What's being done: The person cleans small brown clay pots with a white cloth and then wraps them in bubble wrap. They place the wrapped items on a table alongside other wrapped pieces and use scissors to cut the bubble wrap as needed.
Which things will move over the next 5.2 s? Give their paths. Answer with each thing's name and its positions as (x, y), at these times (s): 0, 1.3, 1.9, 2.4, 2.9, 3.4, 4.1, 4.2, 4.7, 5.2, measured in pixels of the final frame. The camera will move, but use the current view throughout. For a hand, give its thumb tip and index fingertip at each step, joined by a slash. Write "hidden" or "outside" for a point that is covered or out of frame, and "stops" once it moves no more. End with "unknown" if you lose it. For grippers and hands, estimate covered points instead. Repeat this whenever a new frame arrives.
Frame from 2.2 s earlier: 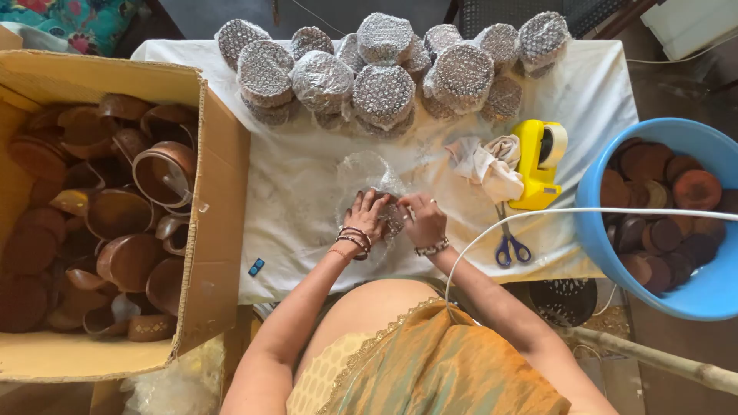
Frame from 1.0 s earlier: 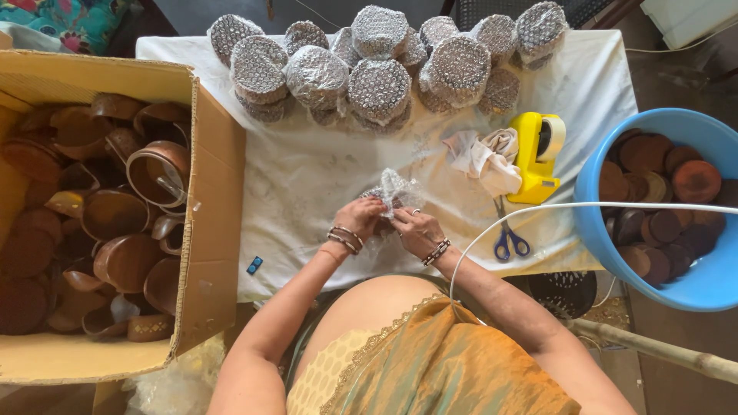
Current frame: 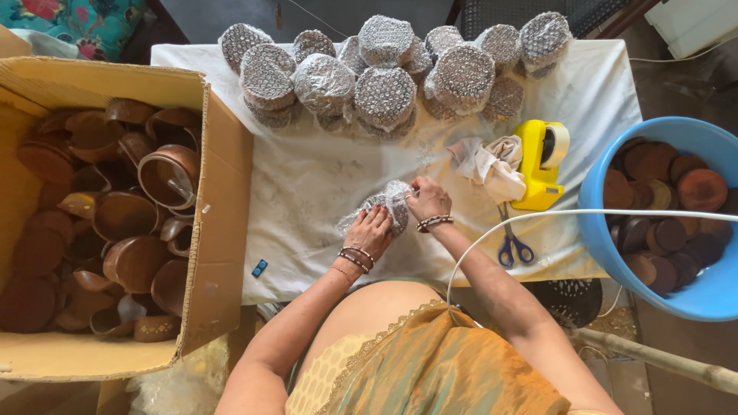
left hand: (389, 233)/(389, 215) (391, 233)/(391, 217) (372, 232)/(372, 226) (361, 252)/(357, 248) (386, 206)/(381, 203) (390, 207)/(383, 205) (377, 203)/(380, 200) (371, 208)/(371, 195) (355, 230)/(341, 214) (372, 212)/(368, 210)
right hand: (408, 192)/(414, 185) (411, 208)/(403, 203) (398, 229)/(383, 222) (403, 232)/(379, 224) (399, 234)/(385, 228) (428, 197)/(434, 202) (396, 219)/(386, 213) (396, 214)/(391, 215) (387, 218)/(392, 198) (386, 214)/(383, 189)

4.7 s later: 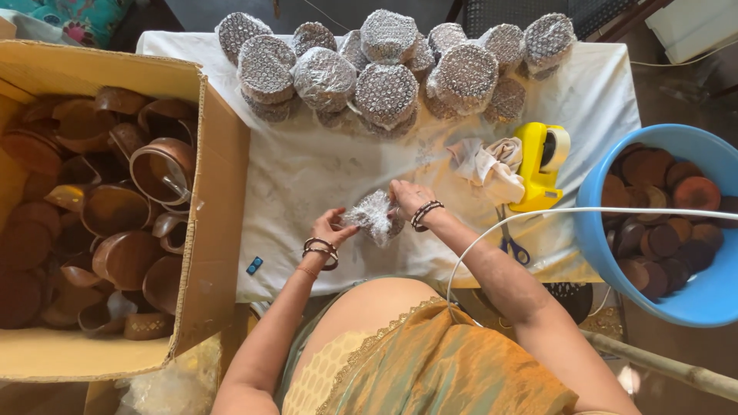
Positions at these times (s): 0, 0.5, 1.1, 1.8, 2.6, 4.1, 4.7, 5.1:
small brown clay pot: (381, 216) (380, 212) (385, 209) (390, 195) stops
bubble wrap sheet: (376, 216) (378, 211) (384, 205) (391, 192) (386, 192) (389, 194) (381, 194) (382, 193)
left hand: (356, 226)/(342, 210) (373, 209)/(370, 207) (384, 216)/(376, 201) (391, 218)/(385, 190) (385, 207)/(386, 192) (390, 212)/(386, 190) (364, 210)/(356, 178) (375, 200)/(375, 201)
right hand: (389, 215)/(394, 196) (388, 212)/(385, 187) (390, 205)/(396, 188) (390, 203)/(405, 180) (394, 202)/(393, 187) (391, 203)/(387, 175) (390, 202)/(384, 187) (391, 201)/(385, 186)

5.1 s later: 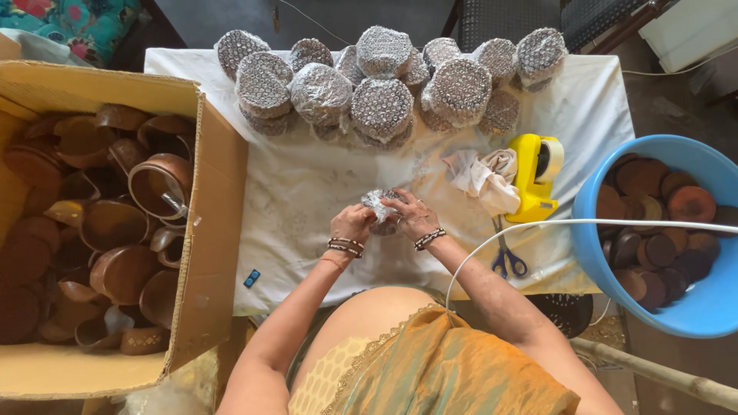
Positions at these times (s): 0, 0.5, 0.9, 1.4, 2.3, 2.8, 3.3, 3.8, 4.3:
strip of clear tape: hidden hidden hidden hidden hidden hidden (549, 182) (557, 185) (541, 225)
left hand: (372, 216)/(372, 217) (370, 220)/(378, 205) (395, 231)/(376, 201) (388, 226)/(381, 199) (386, 221)/(387, 200) (388, 220)/(385, 195) stops
right hand: (388, 216)/(382, 201) (389, 218)/(383, 203) (390, 218)/(384, 202) (391, 213)/(386, 198) (394, 216)/(388, 194) (454, 191)/(459, 180) (550, 183)/(550, 191) (560, 191)/(559, 197) (543, 223)/(542, 226)

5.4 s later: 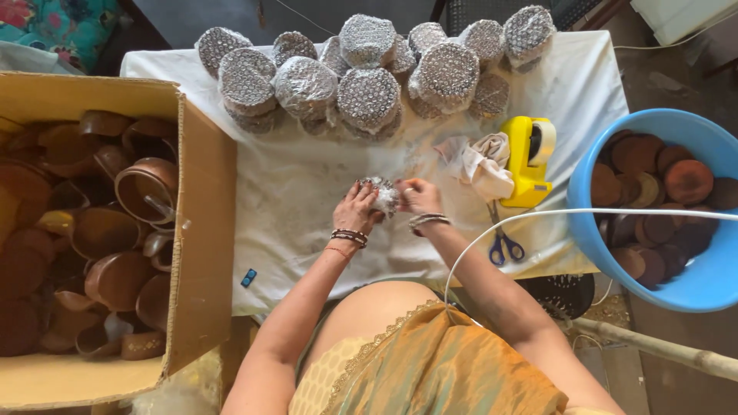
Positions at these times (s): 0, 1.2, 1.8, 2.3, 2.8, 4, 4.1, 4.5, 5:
strip of clear tape: (395, 189) (381, 198) (386, 205) (384, 205) hidden hidden hidden hidden hidden
right hand: (401, 184)/(401, 185) (381, 200)/(388, 200) (382, 209)/(399, 215) (384, 208)/(398, 211) (394, 190)/(400, 180) (384, 216)/(393, 186) (386, 211)/(393, 188) (389, 208)/(397, 186) (388, 213)/(393, 182)

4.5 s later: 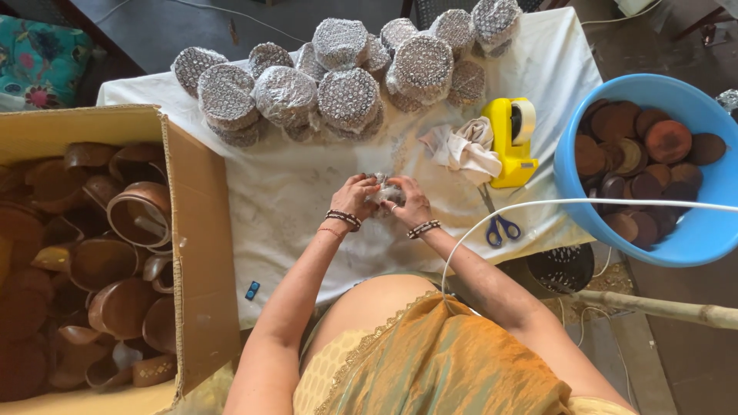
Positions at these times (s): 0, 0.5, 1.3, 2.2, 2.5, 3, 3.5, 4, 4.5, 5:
strip of clear tape: hidden hidden (531, 155) (531, 166) (531, 178) (529, 186) (479, 192) (377, 185) (383, 187) (381, 192)
left hand: (373, 204)/(378, 187) (379, 203)/(376, 182) (380, 206)/(377, 184) (379, 205)/(376, 185) (378, 204)/(375, 184) (379, 204)/(375, 184) (378, 205)/(374, 184) (381, 207)/(367, 169) (377, 200)/(373, 182) (377, 205)/(373, 181)
right hand: (386, 204)/(391, 181) (385, 210)/(386, 178) (529, 159)/(542, 154) (536, 165)/(534, 169) (535, 177)/(533, 182) (527, 183)/(526, 184) (481, 194)/(481, 185) (378, 183)/(382, 184) (381, 189)/(395, 182) (383, 193)/(388, 193)

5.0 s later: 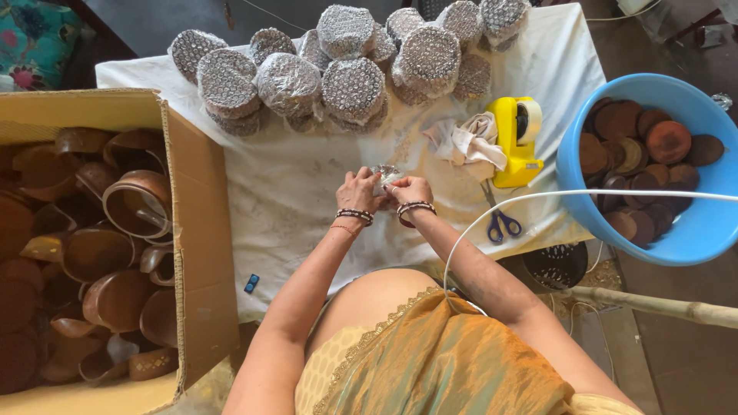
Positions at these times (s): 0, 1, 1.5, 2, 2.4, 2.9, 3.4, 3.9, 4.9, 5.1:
small brown clay pot: (384, 186) (382, 186) (356, 163) (315, 167) (320, 167) (331, 120) (289, 12) (280, 44) (184, 5) (195, 37)
bubble wrap sheet: (385, 182) (384, 183) (356, 162) (315, 167) (320, 167) (331, 120) (289, 12) (280, 42) (184, 4) (195, 36)
left hand: (383, 198)/(380, 174) (384, 220)/(372, 172) (362, 183)/(339, 159) (282, 176)/(296, 177) (302, 174)/(301, 174) (303, 126)/(306, 127) (265, 17)/(264, 19) (260, 26)/(247, 37) (219, 17)/(158, 0) (231, 47)/(178, 36)
right hand: (388, 186)/(393, 187) (387, 196)/(400, 193) (418, 215)/(418, 214) stops

